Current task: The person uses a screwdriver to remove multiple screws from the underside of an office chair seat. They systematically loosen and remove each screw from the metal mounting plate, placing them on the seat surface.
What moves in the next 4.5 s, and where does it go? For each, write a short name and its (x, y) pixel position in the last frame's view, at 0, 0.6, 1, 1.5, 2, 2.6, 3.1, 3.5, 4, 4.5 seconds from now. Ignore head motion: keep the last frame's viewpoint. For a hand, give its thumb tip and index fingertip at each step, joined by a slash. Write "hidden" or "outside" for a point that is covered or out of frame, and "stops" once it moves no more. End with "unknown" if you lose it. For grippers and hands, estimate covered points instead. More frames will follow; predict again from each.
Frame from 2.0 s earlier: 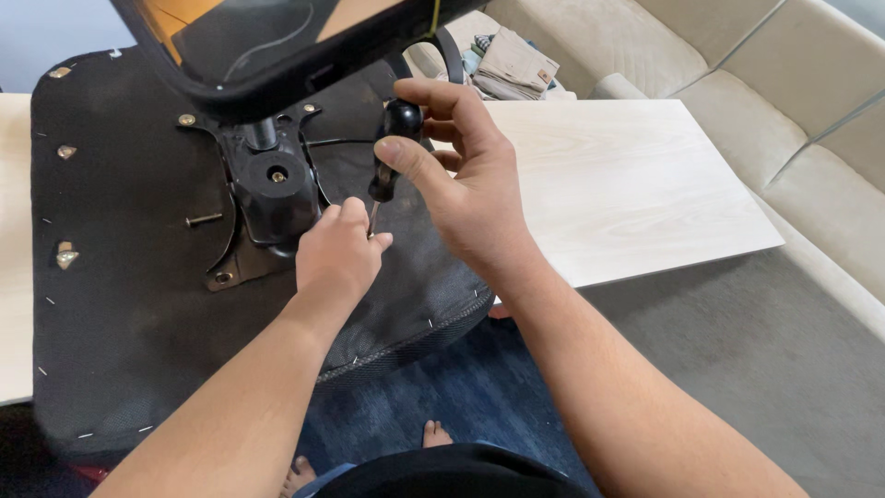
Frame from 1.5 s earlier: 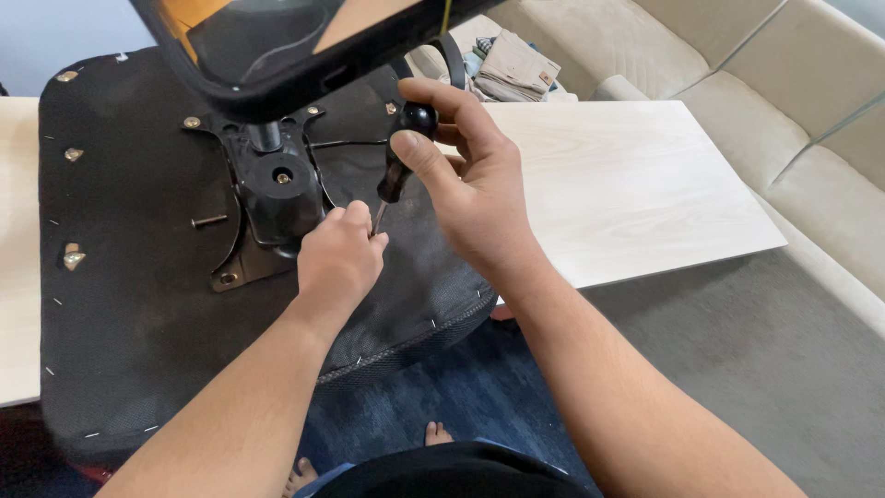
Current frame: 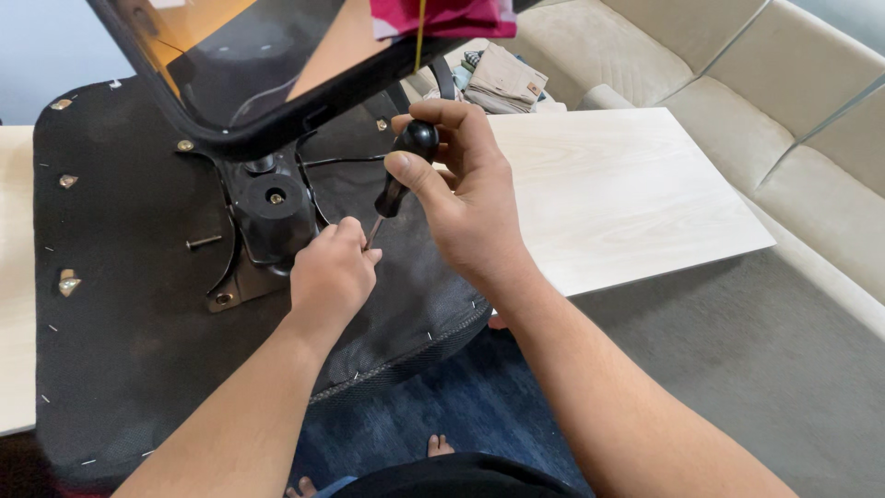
black-handled screwdriver: (396, 187) (378, 186) (388, 180) (400, 178) (384, 183) (391, 179) (377, 182) (377, 187) (370, 191) (368, 198)
right hand: (392, 160)/(413, 113) (385, 164)/(382, 102) (395, 153)/(397, 95) (410, 144)/(421, 100) (396, 151)/(397, 104) (394, 146)/(407, 104) (382, 152)/(385, 110) (385, 160)/(390, 108) (373, 163)/(376, 110) (373, 173)/(373, 132)

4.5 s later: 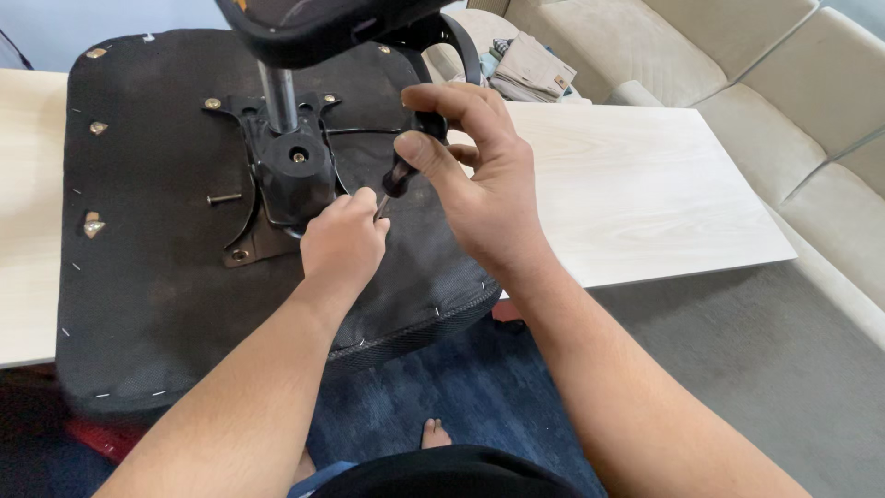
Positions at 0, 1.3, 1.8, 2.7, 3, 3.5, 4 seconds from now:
black-handled screwdriver: (402, 169) (413, 160) (415, 161) (425, 160) stops
right hand: (410, 144)/(413, 102) (426, 132)/(433, 76) (425, 133)/(427, 80) (443, 129)/(448, 82) stops

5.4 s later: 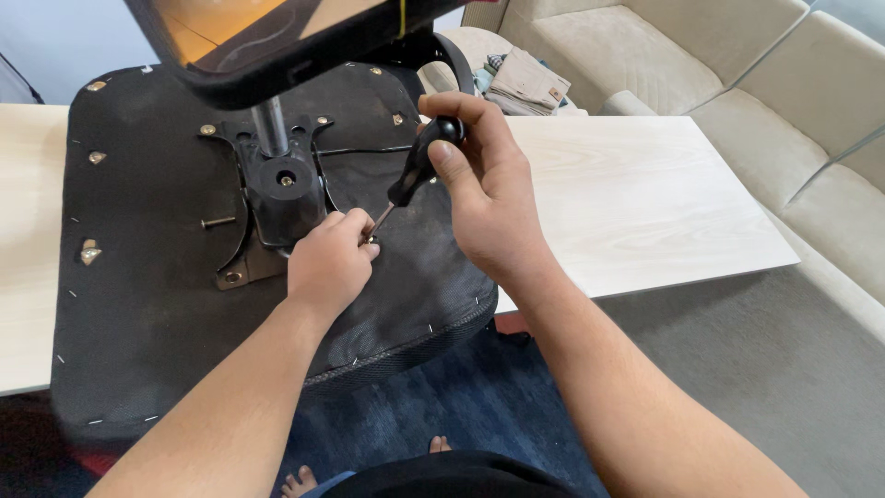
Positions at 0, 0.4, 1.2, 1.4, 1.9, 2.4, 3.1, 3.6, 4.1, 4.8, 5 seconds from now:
black-handled screwdriver: (411, 177) (406, 179) (425, 176) (455, 173) (461, 221) (449, 233) (441, 234) (432, 220) (436, 178) (381, 164) (358, 166)
long metal screw: hidden hidden (361, 235) (353, 229) (262, 266) (195, 246) (199, 267) (184, 272) (160, 281) stops
left hand: (378, 245)/(368, 234) (381, 242)/(355, 238) (377, 237)/(353, 239) (369, 232)/(355, 228) (262, 266)/(254, 261) (191, 246)/(184, 221) (209, 263)/(202, 235) (257, 240)/(245, 218) (306, 189)/(294, 168) (314, 190)/(306, 186) (317, 186)/(306, 183)
right hand: (435, 148)/(427, 104) (428, 151)/(422, 110) (465, 140)/(467, 100) (524, 134)/(527, 111) (535, 206)/(516, 213) (516, 220)/(498, 225) (511, 210)/(492, 224) (513, 202)/(501, 210) (540, 156)/(535, 155) (438, 136)/(460, 96) (392, 169)/(424, 90)

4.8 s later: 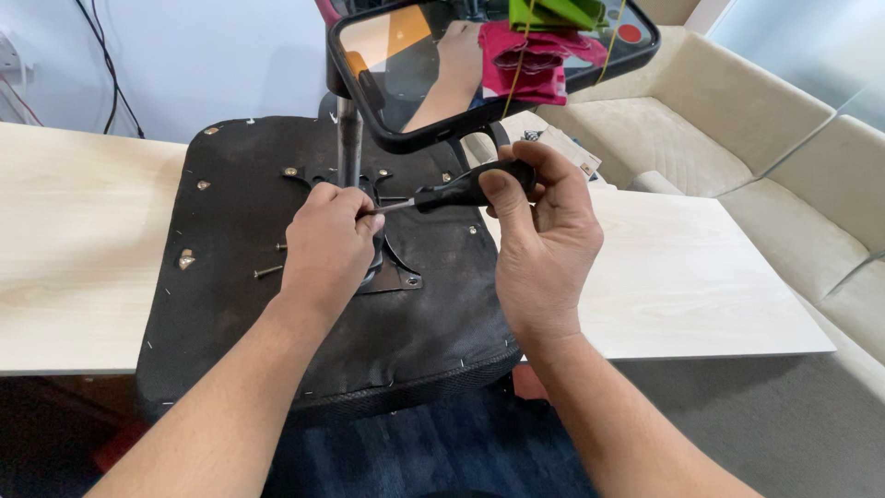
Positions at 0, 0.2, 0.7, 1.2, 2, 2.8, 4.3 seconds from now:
black-handled screwdriver: (445, 195) (431, 193) (425, 209) (423, 207) (409, 219) (426, 204) (415, 204)
right hand: (493, 177)/(512, 149) (457, 197)/(488, 141) (427, 220)/(441, 189) (419, 216)/(434, 181) (398, 229)/(409, 195) (437, 230)/(442, 196) (425, 221)/(430, 198)

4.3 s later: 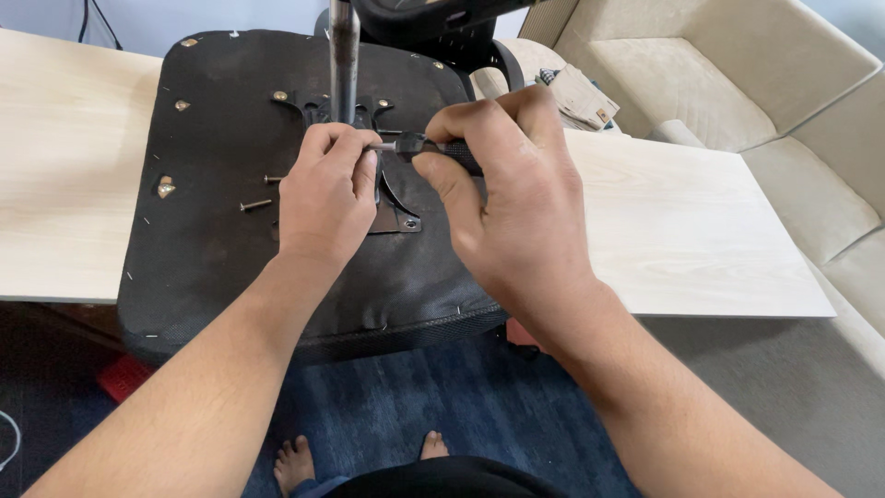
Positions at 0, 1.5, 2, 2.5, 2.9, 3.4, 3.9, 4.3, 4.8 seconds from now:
black-handled screwdriver: (426, 147) (419, 149) (418, 152) (424, 145) (413, 141) (415, 146) (412, 137) (399, 133) (399, 151)
right hand: (436, 168)/(445, 140) (431, 163)/(423, 127) (414, 161)/(431, 141) (425, 155)/(445, 134) (417, 162)/(430, 141) (431, 162)/(432, 139) (434, 154)/(421, 116) (425, 152)/(420, 119) (411, 175)/(415, 143)

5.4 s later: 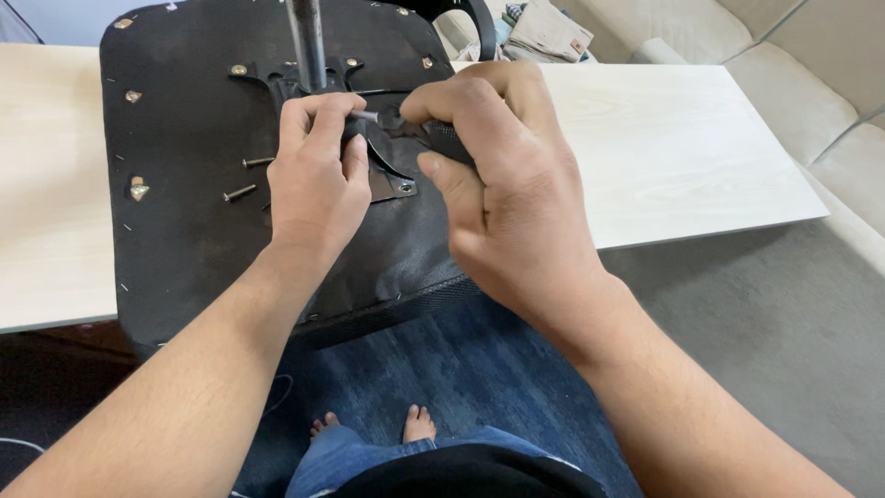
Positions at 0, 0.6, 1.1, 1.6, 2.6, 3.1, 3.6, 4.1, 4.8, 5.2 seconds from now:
black-handled screwdriver: (412, 127) (414, 112) (392, 141) (358, 178) (419, 174) (441, 156) (456, 127) (474, 93) (483, 91) (505, 105)
left hand: (359, 138)/(360, 105) (358, 143)/(359, 102) (355, 143)/(356, 129) (325, 195)/(325, 183) (157, 215)/(128, 196) (145, 225)/(120, 202) (151, 244)/(150, 222) (260, 206)/(248, 131) (307, 172)/(254, 112) (328, 180)/(287, 123)
right hand: (424, 152)/(421, 109) (416, 137)/(436, 92) (372, 187)/(399, 107) (338, 213)/(369, 138) (404, 196)/(428, 141) (426, 175)/(454, 125) (444, 142)/(471, 99) (465, 102)/(495, 79) (492, 92)/(516, 85) (515, 97)/(541, 91)

